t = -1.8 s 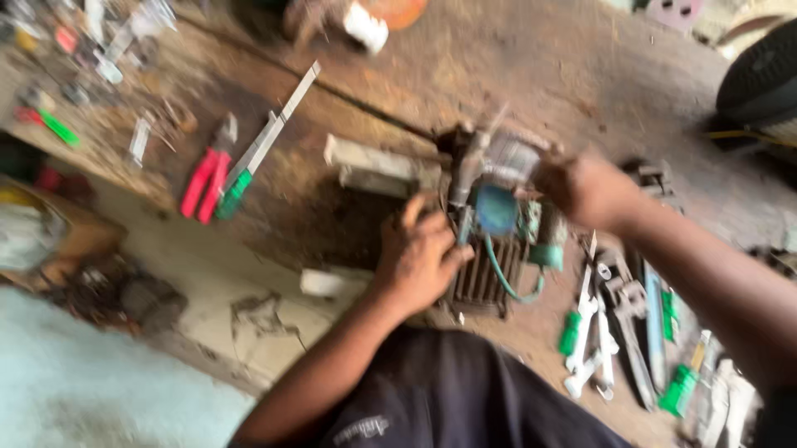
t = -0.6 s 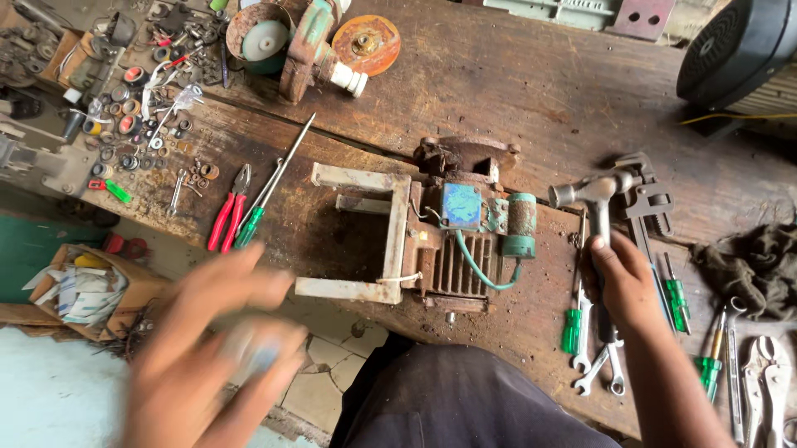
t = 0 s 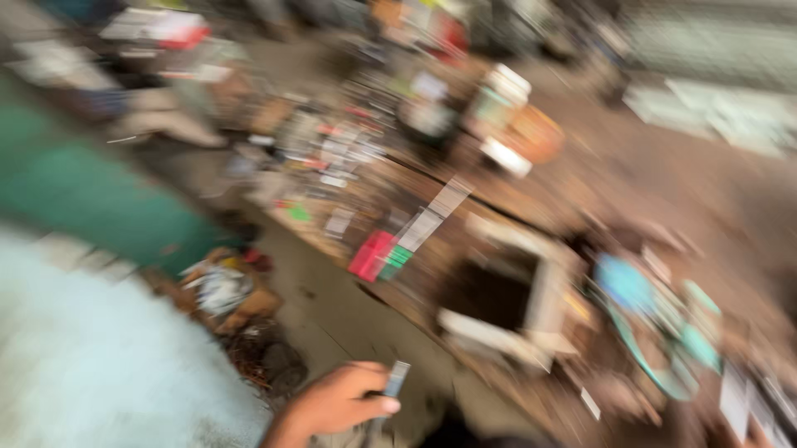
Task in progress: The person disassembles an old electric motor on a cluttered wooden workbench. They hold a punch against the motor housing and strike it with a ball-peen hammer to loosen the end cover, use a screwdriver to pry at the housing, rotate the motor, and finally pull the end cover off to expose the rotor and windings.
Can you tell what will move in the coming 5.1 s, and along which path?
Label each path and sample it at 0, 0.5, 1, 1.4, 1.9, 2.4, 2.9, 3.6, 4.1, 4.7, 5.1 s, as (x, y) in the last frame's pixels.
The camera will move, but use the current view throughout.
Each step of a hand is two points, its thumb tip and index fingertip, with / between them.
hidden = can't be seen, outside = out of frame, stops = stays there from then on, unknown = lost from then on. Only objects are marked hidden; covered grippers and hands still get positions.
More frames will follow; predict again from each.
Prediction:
ball-peen hammer: (737, 404) (732, 416) (715, 445) stops
steel punch: (392, 386) (352, 327) (462, 283) (535, 291) (526, 294) (552, 295) (628, 289) (550, 241) (504, 230) (485, 228) (446, 243)
rusty finned electric motor with stand: (629, 317) (629, 317) (629, 317) (617, 325) (613, 324) (643, 336) (742, 360) (664, 289) (576, 250) (538, 237) (532, 233)
round motor end cover: (604, 388) (604, 388) (604, 388) (602, 401) (600, 402) (627, 422) outside (657, 408) (570, 360) (538, 340) (527, 330)
left hand: (393, 408)/(385, 396) (355, 328)/(358, 335) (461, 300)/(463, 309) (548, 308)/(532, 278) (547, 307)/(513, 307) (579, 317)/(553, 311) (665, 312)/(622, 318) (579, 251)/(593, 257) (522, 224)/(544, 237) (499, 213)/(524, 225) (471, 227)/(488, 235)
right hand: (708, 396)/(709, 396) (707, 400)/(730, 418) (747, 379)/(742, 380) (668, 328)/(656, 316) (644, 305)/(626, 293) (701, 311)/(672, 307) outside outside (643, 249)/(701, 211) (564, 214)/(635, 189) (596, 252)/(655, 225)

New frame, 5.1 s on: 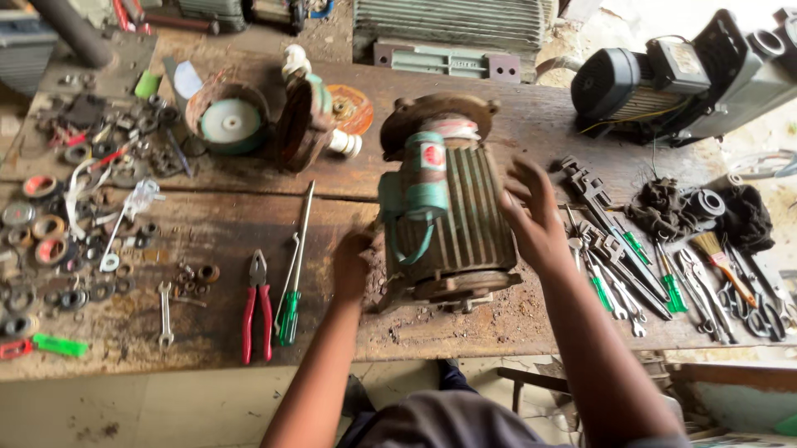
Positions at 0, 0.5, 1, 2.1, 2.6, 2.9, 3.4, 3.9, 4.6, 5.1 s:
ball-peen hammer: (574, 255) (574, 255) (573, 273) (544, 140) (529, 144) (551, 115) (556, 131) (543, 228) (580, 248) (538, 247)
steel punch: (363, 255) (336, 319) (490, 213) (489, 213) (490, 222) (490, 220) (492, 222) (521, 220) (528, 284) (535, 289)
left hand: (363, 225)/(380, 225) (353, 322)/(363, 317) (526, 204)/(512, 206) (512, 226)/(490, 227) (510, 238)/(484, 242) (512, 236)/(483, 246) (513, 240)/(486, 245) (545, 233)/(521, 237) (520, 295)/(519, 282) (454, 313)/(380, 277)
right hand: (500, 198)/(517, 160) (531, 304)/(540, 286) (547, 287)/(570, 267) (547, 155)/(537, 167) (524, 166)/(515, 170) (535, 146)/(529, 155) (541, 158)/(534, 165) (533, 234)/(527, 245) (569, 260)/(564, 255) (540, 258)/(527, 265)

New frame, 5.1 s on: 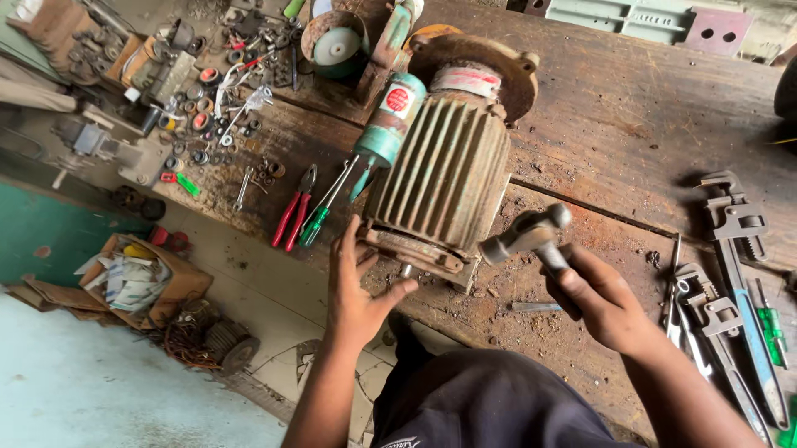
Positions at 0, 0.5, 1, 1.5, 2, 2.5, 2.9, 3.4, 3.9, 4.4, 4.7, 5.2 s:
ball-peen hammer: (552, 259) (536, 271) (543, 277) (598, 264) (529, 253) (532, 262) (551, 253) (545, 263) (564, 247) (572, 246) (559, 262) (590, 233)
left hand: (415, 283)/(351, 215) (418, 285)/(365, 221) (418, 286)/(363, 222) (421, 274)/(361, 217) (422, 272)/(365, 217) (421, 284)/(362, 221) (426, 289)/(372, 219) stops
right hand: (563, 276)/(550, 280) (542, 284)/(532, 284) (547, 287)/(536, 283) (590, 288)/(581, 275) (532, 276)/(536, 268) (540, 278)/(540, 249) (543, 287)/(549, 287) (552, 284)/(555, 255) (559, 269)/(561, 254) (556, 274)/(558, 252) (561, 275)/(563, 257) (570, 270)/(567, 253)

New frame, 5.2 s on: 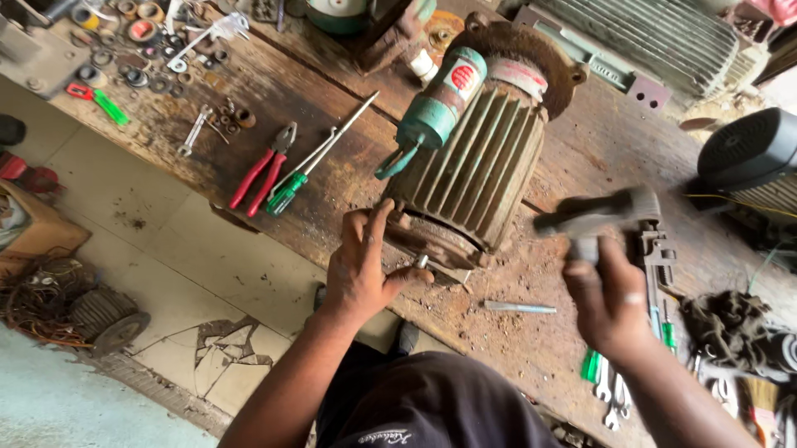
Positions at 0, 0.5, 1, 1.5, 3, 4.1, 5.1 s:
ball-peen hammer: (585, 246) (535, 274) (509, 280) (506, 279) (506, 290) (513, 270) (476, 290)
left hand: (431, 281)/(383, 199) (430, 280)/(379, 195) (407, 266)/(369, 195) (401, 273)/(351, 203) (403, 279)/(348, 207) (404, 277)/(350, 207) (410, 276)/(358, 203)
right hand: (562, 277)/(560, 262) (540, 292)/(544, 272) (514, 293)/(497, 298) (508, 289)/(495, 289) (509, 295)/(497, 296) (496, 285)/(490, 298) (482, 302)/(483, 289)

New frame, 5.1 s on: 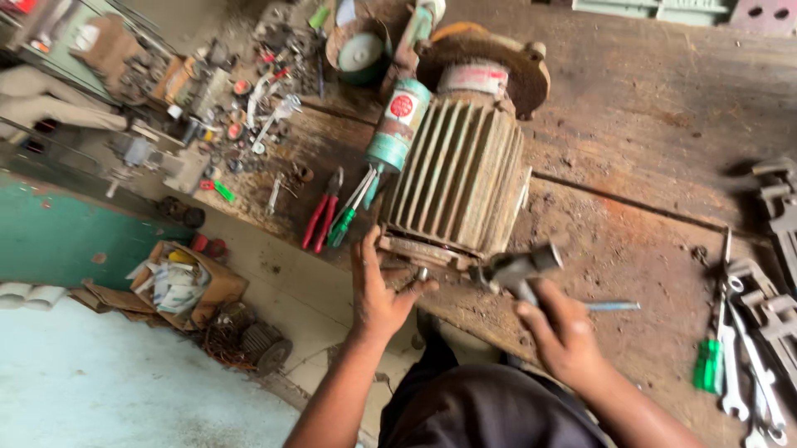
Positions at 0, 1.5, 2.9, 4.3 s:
ball-peen hammer: (526, 291) (579, 259) (678, 286) (669, 277)
round motor end cover: (427, 256) (436, 272) (445, 359) (634, 375)
left hand: (437, 285)/(377, 226) (421, 280)/(378, 249) (418, 377)/(410, 368) (414, 400)/(404, 393)
right hand: (533, 303)/(534, 289) (551, 276)/(541, 287) (655, 276)/(669, 270) (652, 439)/(674, 426)

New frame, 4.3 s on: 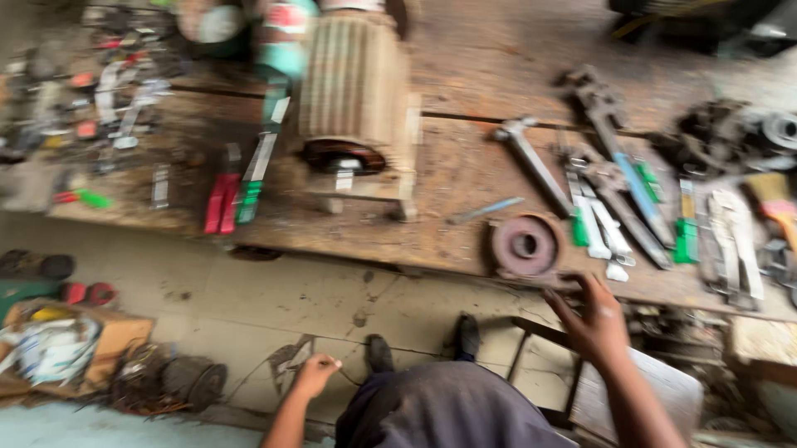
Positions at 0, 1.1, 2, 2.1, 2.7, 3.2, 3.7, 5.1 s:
left hand: (361, 349)/(350, 349) (273, 285)/(364, 280) (124, 429)/(285, 378) outside/(264, 395) outside/(247, 432) outside/(248, 418) outside/(300, 387) (338, 306)/(342, 294)
right hand: (550, 297)/(562, 283) (343, 333)/(346, 300) (344, 343)/(361, 305) (325, 385)/(330, 349) (266, 444)/(262, 417) (278, 424)/(272, 398) (306, 374)/(304, 362) (392, 309)/(385, 276)

